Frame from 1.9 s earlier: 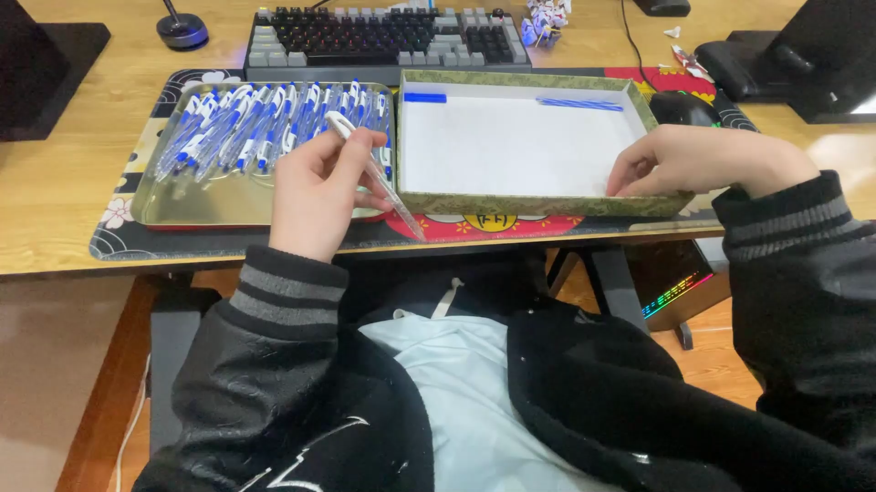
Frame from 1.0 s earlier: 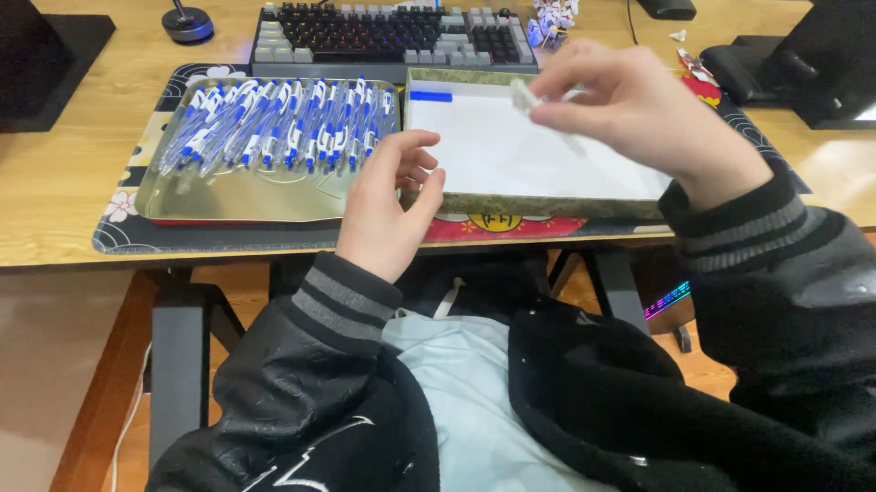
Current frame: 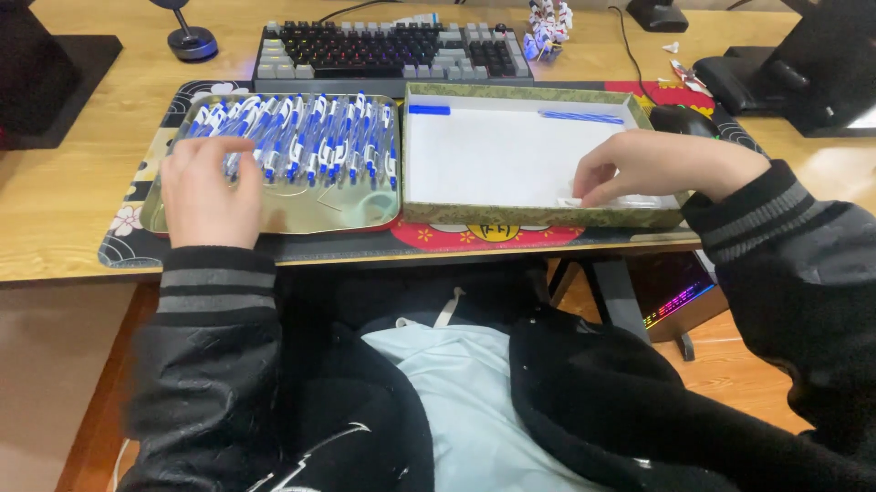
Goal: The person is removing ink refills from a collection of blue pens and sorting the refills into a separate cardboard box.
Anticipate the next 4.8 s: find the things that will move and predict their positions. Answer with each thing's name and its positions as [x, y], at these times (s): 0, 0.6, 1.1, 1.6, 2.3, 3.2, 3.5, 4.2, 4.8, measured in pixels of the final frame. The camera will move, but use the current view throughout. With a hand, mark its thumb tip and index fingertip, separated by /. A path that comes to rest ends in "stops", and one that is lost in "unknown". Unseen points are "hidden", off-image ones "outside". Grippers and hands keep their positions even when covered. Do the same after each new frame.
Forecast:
clear pen barrel with white clip: [616, 201] [598, 204] [598, 204] [598, 204] hidden hidden hidden hidden hidden
thin blue ink refill: hidden hidden hidden [553, 116] [560, 138] [540, 156] [527, 150] [478, 177] [497, 156]
clear pen with white clip: hidden hidden [200, 150] [215, 119] [332, 97] [466, 176] [449, 156] [416, 172] [443, 181]
blue pen plunger: hidden hidden hidden hidden [405, 87] [477, 159] hidden hidden [469, 129]
left hand: [242, 156]/[250, 150] [227, 159]/[214, 163] [223, 168]/[217, 167] [185, 130]/[187, 136] [237, 112]/[232, 114] [465, 200]/[466, 194] [431, 170]/[442, 161] [408, 159]/[402, 150] [449, 184]/[439, 169]
right hand: [587, 203]/[583, 205] [543, 145]/[542, 131] [543, 137]/[546, 127] [564, 131]/[553, 131] [541, 113]/[538, 110] [518, 134]/[480, 126] [511, 128]/[472, 160] [463, 173]/[432, 167] [490, 143]/[456, 168]

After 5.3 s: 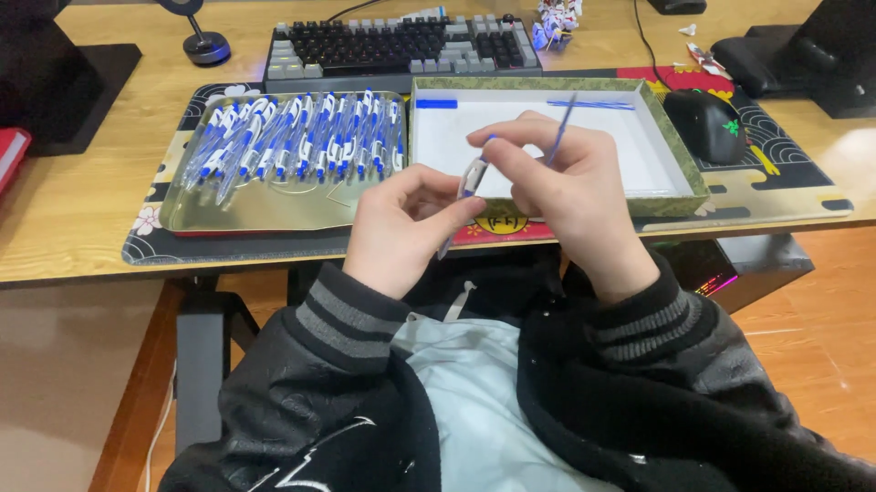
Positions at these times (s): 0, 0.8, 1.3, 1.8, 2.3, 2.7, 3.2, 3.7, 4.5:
thin blue ink refill: [557, 141] [468, 112] [439, 111] [431, 90] [470, 121] [569, 46] [519, 16] [600, 9] [655, 159]
clear pen with white clip: [465, 194] [476, 231] [473, 235] [472, 235] [433, 178] [475, 112] [455, 50] [564, 39] [616, 186]
blue pen plunger: [490, 141] [454, 128] [424, 124] [432, 113] stops
thin blue ink refill: hidden hidden hidden hidden hidden hidden [459, 147] [443, 125] [450, 132]
left hand: [481, 207]/[465, 195] [485, 214]/[493, 216] [482, 216]/[492, 214] [481, 216]/[486, 194] [394, 157]/[391, 140] [433, 173]/[444, 161] [468, 201]/[482, 192] [460, 193]/[470, 184] [465, 196]/[475, 190]
right hand: [492, 145]/[476, 147] [471, 124]/[474, 127] [442, 112]/[446, 123] [426, 97]/[429, 109] [436, 137]/[457, 177] [494, 103]/[474, 91] [452, 39]/[444, 41] [562, 96]/[565, 98] [638, 193]/[647, 199]

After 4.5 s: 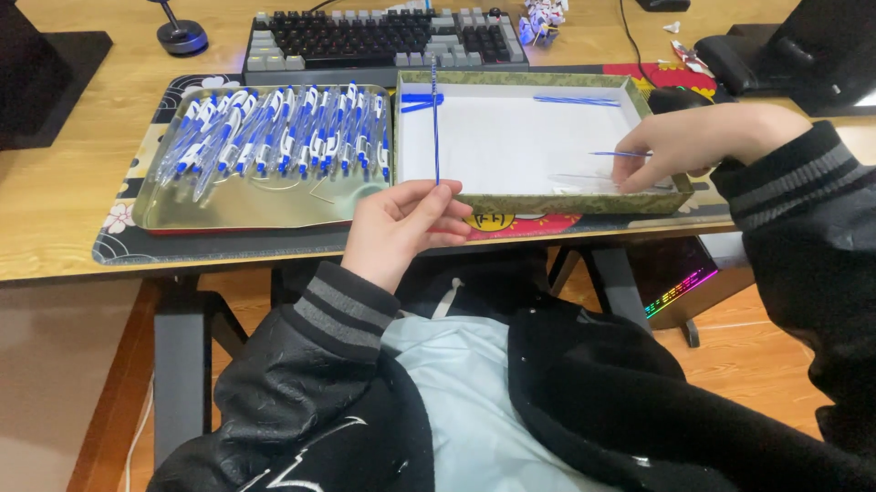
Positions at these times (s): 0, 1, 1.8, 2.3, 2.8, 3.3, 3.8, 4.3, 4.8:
thin blue ink refill: [641, 154] [571, 157] [605, 152] [641, 153] [641, 140] [639, 149] [510, 81] [452, 164] [440, 170]
clear pen with white clip: [602, 182] [540, 184] [565, 180] [605, 179] [606, 167] [606, 185] hidden hidden hidden
thin blue ink refill: [435, 126] [435, 124] [438, 124] [440, 124] [439, 126] [444, 128] [467, 157] [520, 210] [523, 210]
left hand: [451, 191]/[461, 186] [443, 189]/[461, 190] [448, 192]/[464, 193] [449, 192]/[466, 194] [450, 193]/[468, 195] [451, 198]/[468, 196] [466, 213]/[480, 210] [490, 266]/[502, 269] [494, 266]/[506, 266]
right hand: [624, 189]/[632, 195] [551, 190]/[563, 194] [582, 190]/[587, 192] [626, 191]/[634, 194] [619, 174]/[621, 172] [619, 179]/[625, 181] [473, 107]/[456, 123] [446, 196]/[430, 189] [419, 194]/[412, 200]

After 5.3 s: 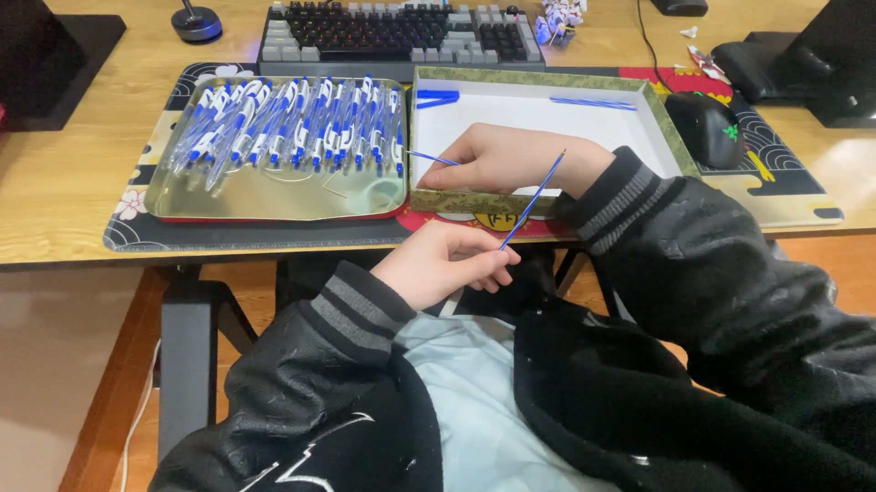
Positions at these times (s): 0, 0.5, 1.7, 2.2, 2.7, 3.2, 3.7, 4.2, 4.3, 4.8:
thin blue ink refill: [452, 163] [457, 160] [583, 124] [584, 117] [584, 104] [591, 91] [698, 75] [627, 108] [640, 99] [537, 149]
thin blue ink refill: [532, 201] [532, 200] [575, 104] [585, 105] hidden hidden hidden hidden hidden hidden
clear pen with white clip: hidden hidden hidden hidden hidden [218, 137] [211, 139] [418, 108] [532, 152] [486, 196]
blue pen plunger: hidden hidden hidden hidden hidden hidden hidden [493, 72] [497, 88] [513, 164]
left hand: [506, 259]/[517, 261] [506, 257]/[517, 261] [469, 208]/[477, 180] [469, 210]/[476, 181] [341, 144]/[354, 118] [254, 157]/[239, 154] [223, 161]/[227, 163] [369, 148]/[376, 130] [441, 191]/[454, 174] [479, 206]/[497, 197]
right hand: [435, 177]/[428, 190] [432, 176]/[429, 194] [570, 122]/[573, 126] [587, 113]/[590, 115] [577, 109]/[589, 103] [584, 103]/[594, 97] [651, 95]/[628, 106] [596, 111]/[567, 136] [598, 104]/[563, 121] [505, 160]/[486, 160]

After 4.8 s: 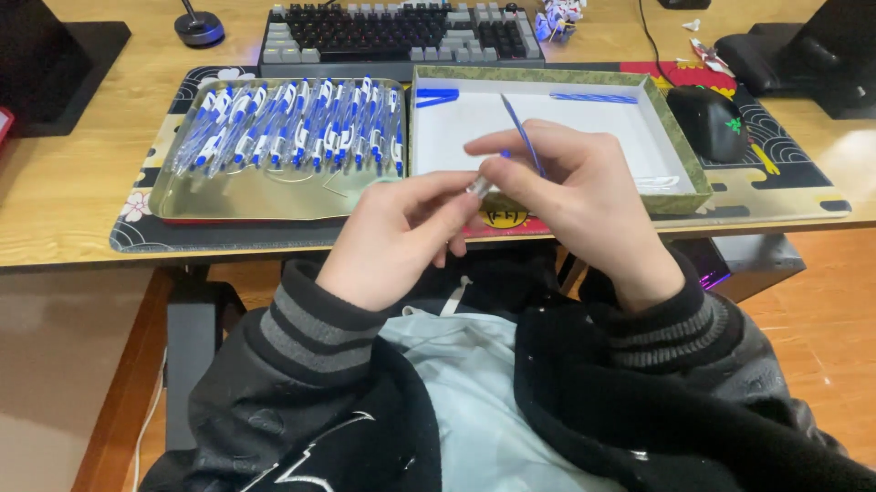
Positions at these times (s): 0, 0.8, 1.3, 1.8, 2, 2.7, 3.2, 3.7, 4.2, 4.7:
thin blue ink refill: [527, 141] [525, 178] [549, 128] [610, 50] [509, 80] [445, 84] [440, 75] [458, 93] [523, 85] [574, 79]
clear pen with white clip: [478, 189] [435, 166] [451, 186] [472, 250] [480, 251] [476, 257] [465, 241] [412, 125] [451, 44] [580, 93]
blue pen plunger: [504, 156] [388, 110] [427, 116] [532, 120] [470, 109] [431, 100] stops
thin blue ink refill: hidden hidden hidden hidden hidden hidden hidden hidden [448, 128] [415, 84]
left hand: [471, 198]/[490, 190] [429, 154]/[431, 129] [459, 178]/[461, 154] [490, 231]/[498, 220] [492, 232]/[507, 226] [491, 238]/[505, 239] [471, 214]/[486, 175] [362, 134]/[359, 120] [446, 181]/[455, 167] [422, 162]/[433, 155]
right hand: [495, 152]/[477, 153] [475, 166]/[449, 162] [526, 116]/[475, 119] [551, 85]/[526, 107] [490, 96]/[482, 100] [441, 100]/[445, 105] [435, 81]/[440, 94] [430, 117]/[420, 124] [448, 26]/[437, 16] [566, 89]/[564, 85]

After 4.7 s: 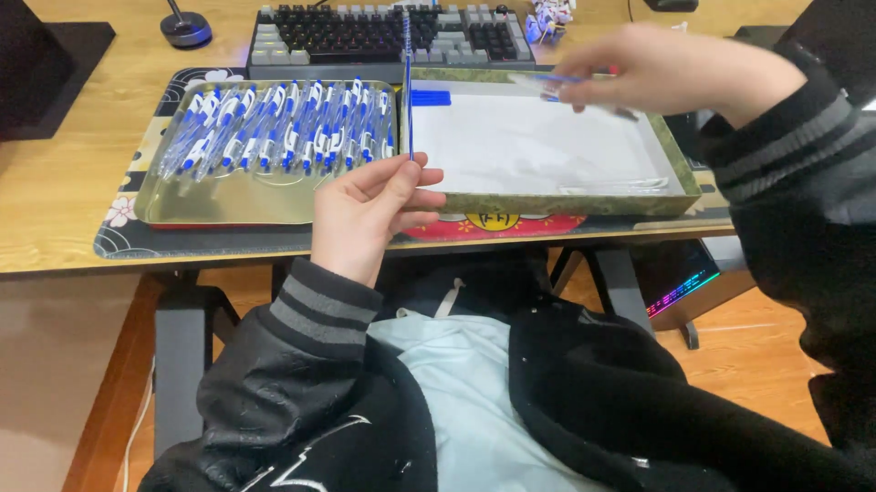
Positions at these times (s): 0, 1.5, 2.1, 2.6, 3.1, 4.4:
thin blue ink refill: [568, 81] [618, 112] [487, 62] [447, 170] [442, 169] [545, 79]
clear pen with white clip: [575, 96] [610, 178] stops
thin blue ink refill: [409, 86] [431, 95] [529, 209] [536, 220] [532, 214] [540, 87]
left hand: [417, 164]/[428, 157] [432, 178]/[441, 168] [494, 260]/[500, 265] [491, 275]/[501, 268] [487, 271]/[497, 262] [439, 197]/[445, 176]
right hand: [561, 91]/[558, 87] [585, 129]/[598, 147] [463, 93]/[470, 117] [440, 194]/[426, 188] [429, 194]/[424, 194] [535, 93]/[547, 98]

